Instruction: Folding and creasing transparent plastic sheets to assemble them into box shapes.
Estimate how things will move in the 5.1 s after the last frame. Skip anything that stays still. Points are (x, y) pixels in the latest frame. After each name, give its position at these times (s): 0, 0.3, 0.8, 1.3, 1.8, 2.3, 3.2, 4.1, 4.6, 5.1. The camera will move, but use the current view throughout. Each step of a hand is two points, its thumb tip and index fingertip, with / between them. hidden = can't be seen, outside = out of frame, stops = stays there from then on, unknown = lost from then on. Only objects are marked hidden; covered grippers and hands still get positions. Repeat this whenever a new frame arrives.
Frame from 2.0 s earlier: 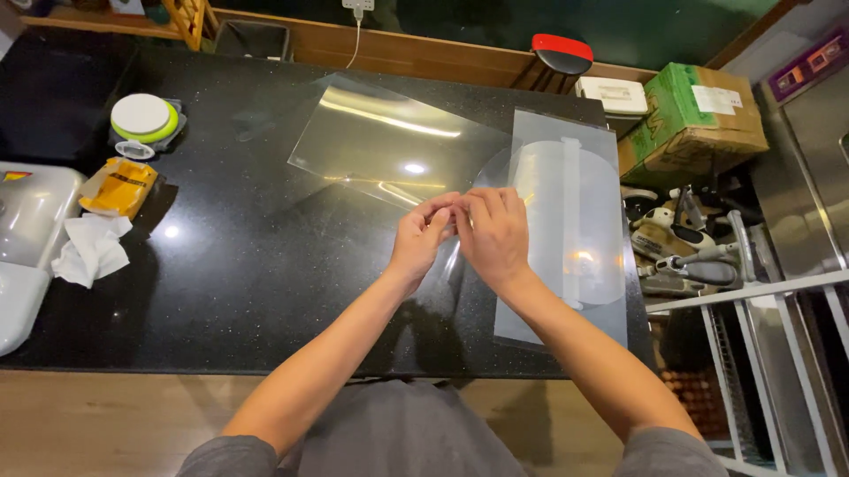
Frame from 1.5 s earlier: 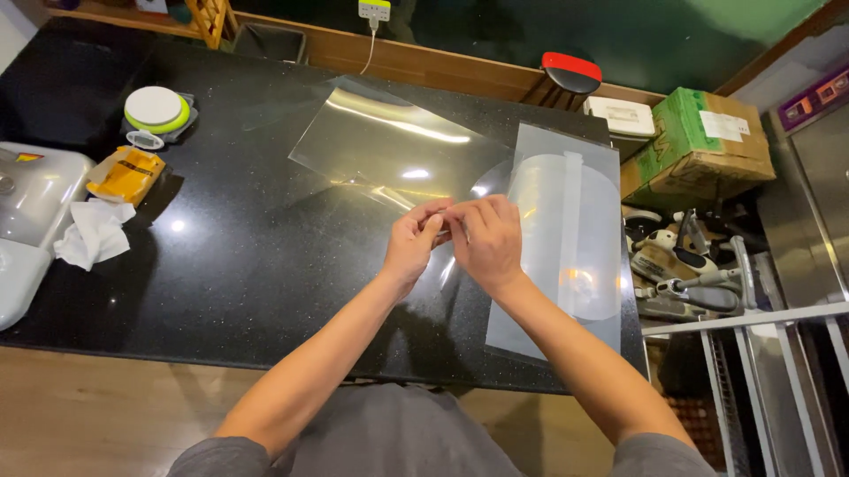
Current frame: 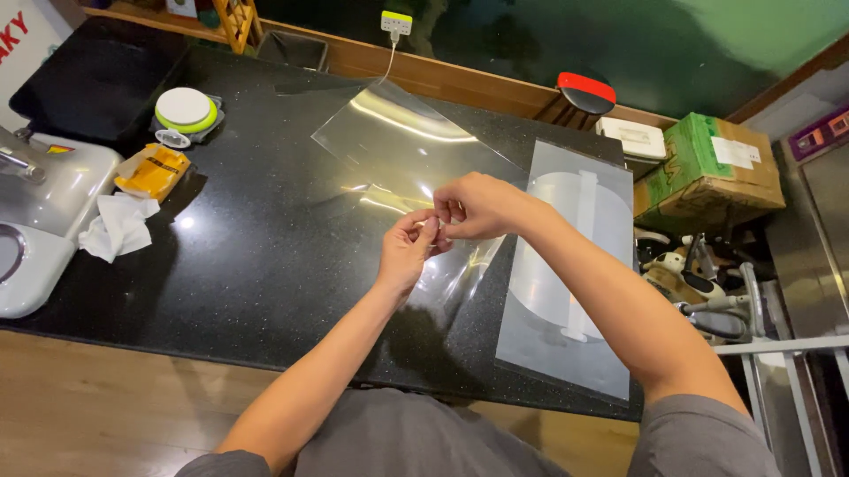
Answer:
clear plastic box: (418, 192) (416, 191) (411, 189) (432, 191) (444, 200) (451, 199) (452, 197) (466, 204) (465, 202) (459, 197)
left hand: (433, 219)/(440, 214) (427, 217)/(442, 216) (334, 180)/(339, 176) (320, 137)/(324, 122) (380, 197)/(385, 178) (385, 191)/(389, 177) (386, 193)/(401, 173) (417, 223)/(418, 209) (411, 223)/(421, 202) (408, 214)/(399, 172)
right hand: (444, 234)/(453, 221) (446, 237)/(452, 219) (364, 191)/(379, 194) (384, 180)/(385, 167) (396, 195)/(395, 182) (390, 189)/(394, 176) (399, 193)/(396, 176) (419, 222)/(407, 224) (429, 219)/(420, 226) (424, 205)/(407, 201)

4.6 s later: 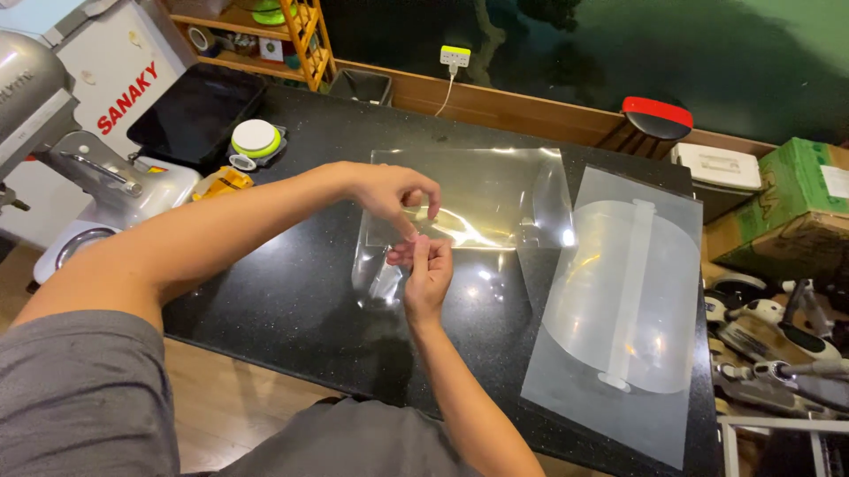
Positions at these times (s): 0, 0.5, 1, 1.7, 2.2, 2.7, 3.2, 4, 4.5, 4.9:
clear plastic box: (464, 223) (457, 217) (408, 168) (420, 189) (444, 190) (482, 183) (475, 187) (431, 218) (427, 211) (417, 217)
left hand: (405, 241)/(420, 221) (406, 233)/(401, 191) (282, 249)/(338, 256) (299, 176)/(326, 167) (487, 238)/(495, 240) (516, 232)/(521, 231) (466, 222)/(474, 216) (494, 256)/(497, 245) (481, 263)/(492, 244) (466, 271)/(473, 272)
right hand: (425, 238)/(417, 244) (422, 224)/(407, 219) (402, 119)/(381, 100) (501, 261)/(503, 258) (498, 281)/(534, 257) (549, 278)/(558, 266) (623, 290)/(616, 283) (494, 255)/(497, 245) (478, 270)/(482, 242) (466, 271)/(469, 258)

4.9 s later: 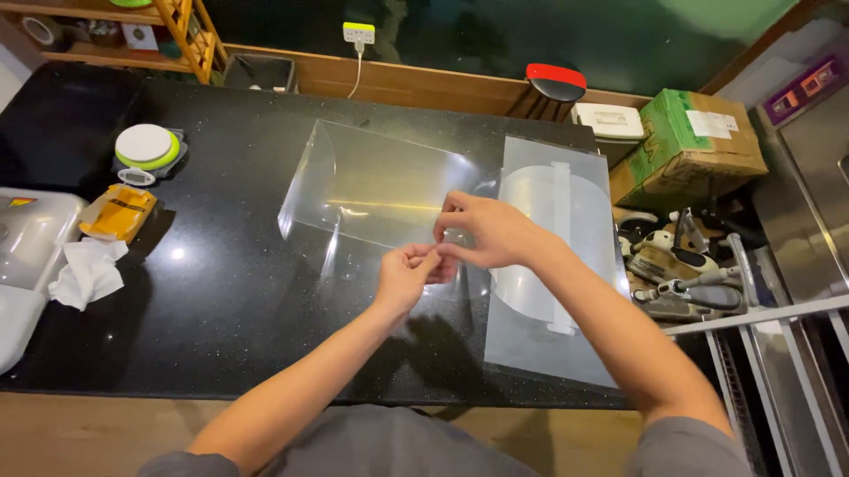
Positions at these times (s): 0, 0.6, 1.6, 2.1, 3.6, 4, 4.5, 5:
clear plastic box: (385, 205) (359, 197) (365, 195) (366, 214) (355, 237) (348, 245) (343, 234) (354, 237)
left hand: (435, 251)/(441, 251) (405, 243)/(422, 247) (251, 151)/(224, 150) (276, 248)/(262, 224) (271, 186)/(256, 195) (278, 174)/(253, 160) (338, 153)/(328, 167) (273, 291)/(266, 289)
right hand: (443, 252)/(444, 239) (415, 240)/(418, 227) (451, 224)/(472, 230) (448, 249)/(467, 214) (436, 179)/(448, 191) (414, 164)/(436, 141) (363, 160)/(378, 167) (435, 274)/(440, 276)

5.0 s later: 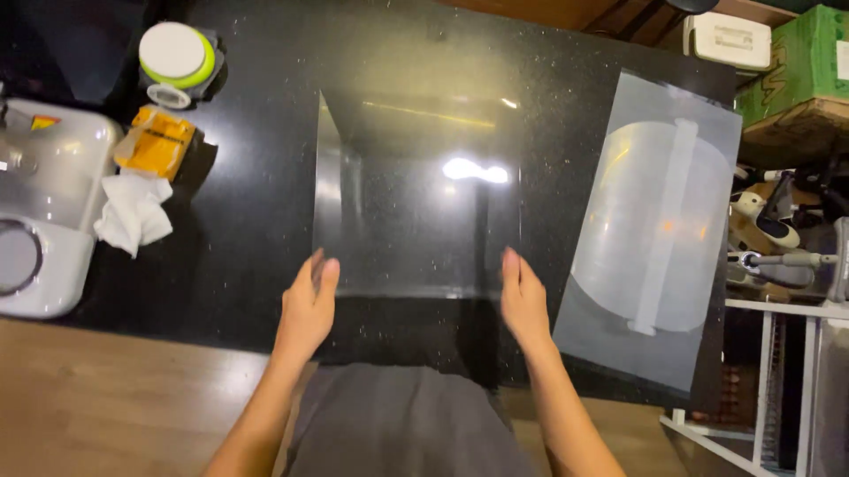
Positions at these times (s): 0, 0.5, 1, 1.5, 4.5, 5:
clear plastic box: (418, 199) (395, 218) (72, 476) outside hidden hidden
left hand: (332, 265)/(321, 252) (313, 285)/(315, 273) outside outside outside outside
right hand: (509, 259)/(509, 253) (493, 259)/(502, 233) outside/(107, 429) outside outside outside

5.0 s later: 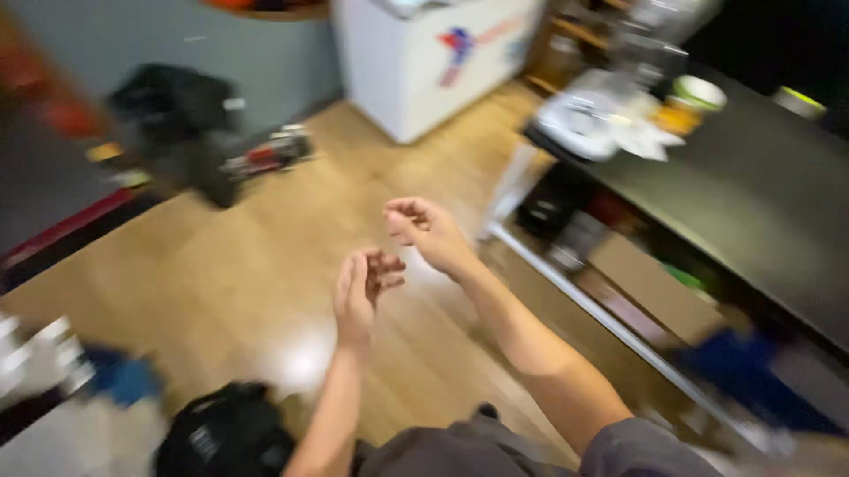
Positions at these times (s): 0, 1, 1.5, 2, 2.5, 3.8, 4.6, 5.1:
frosted plastic box sheet with rounded flaps: hidden outside outside outside outside (821, 276) (817, 308) (812, 302)
left hand: (350, 258)/(370, 254) (804, 331)/(795, 324) (817, 316)/(808, 317) outside (767, 309)/(756, 272) (772, 237)/(775, 208) (772, 212)/(781, 189) (801, 236)/(785, 202)
right hand: (395, 219)/(389, 208) outside outside (835, 335)/(841, 321) (839, 396)/(835, 369) (801, 350)/(810, 312) outside (830, 262)/outside

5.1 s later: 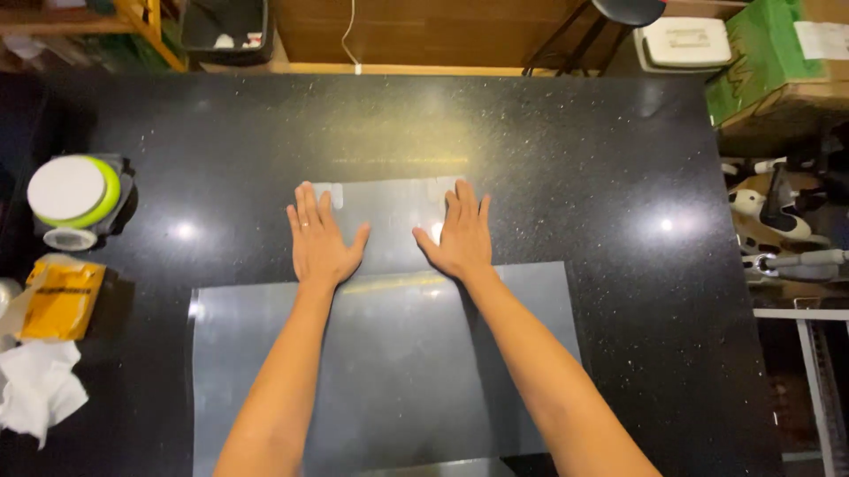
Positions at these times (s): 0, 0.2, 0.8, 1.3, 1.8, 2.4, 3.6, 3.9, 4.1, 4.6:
frosted plastic box sheet with rounded flaps: (391, 371) (388, 377) (407, 368) (399, 330) (410, 305) (419, 316) (414, 307) stops
left hand: (367, 225)/(321, 192) (370, 231)/(312, 189) (319, 230)/(306, 233) (409, 450)/(366, 384) (415, 418)/(387, 360) (424, 421)/(411, 355) (260, 327)/(216, 329) (248, 313)/(226, 323) (241, 310)/(219, 326) (247, 309)/(208, 327)
right hand: (418, 231)/(453, 193) (413, 236)/(453, 186) (481, 221)/(498, 213) (541, 362)/(581, 334) (573, 321)/(601, 320) (617, 295)/(569, 281) (441, 327)/(478, 270) stops

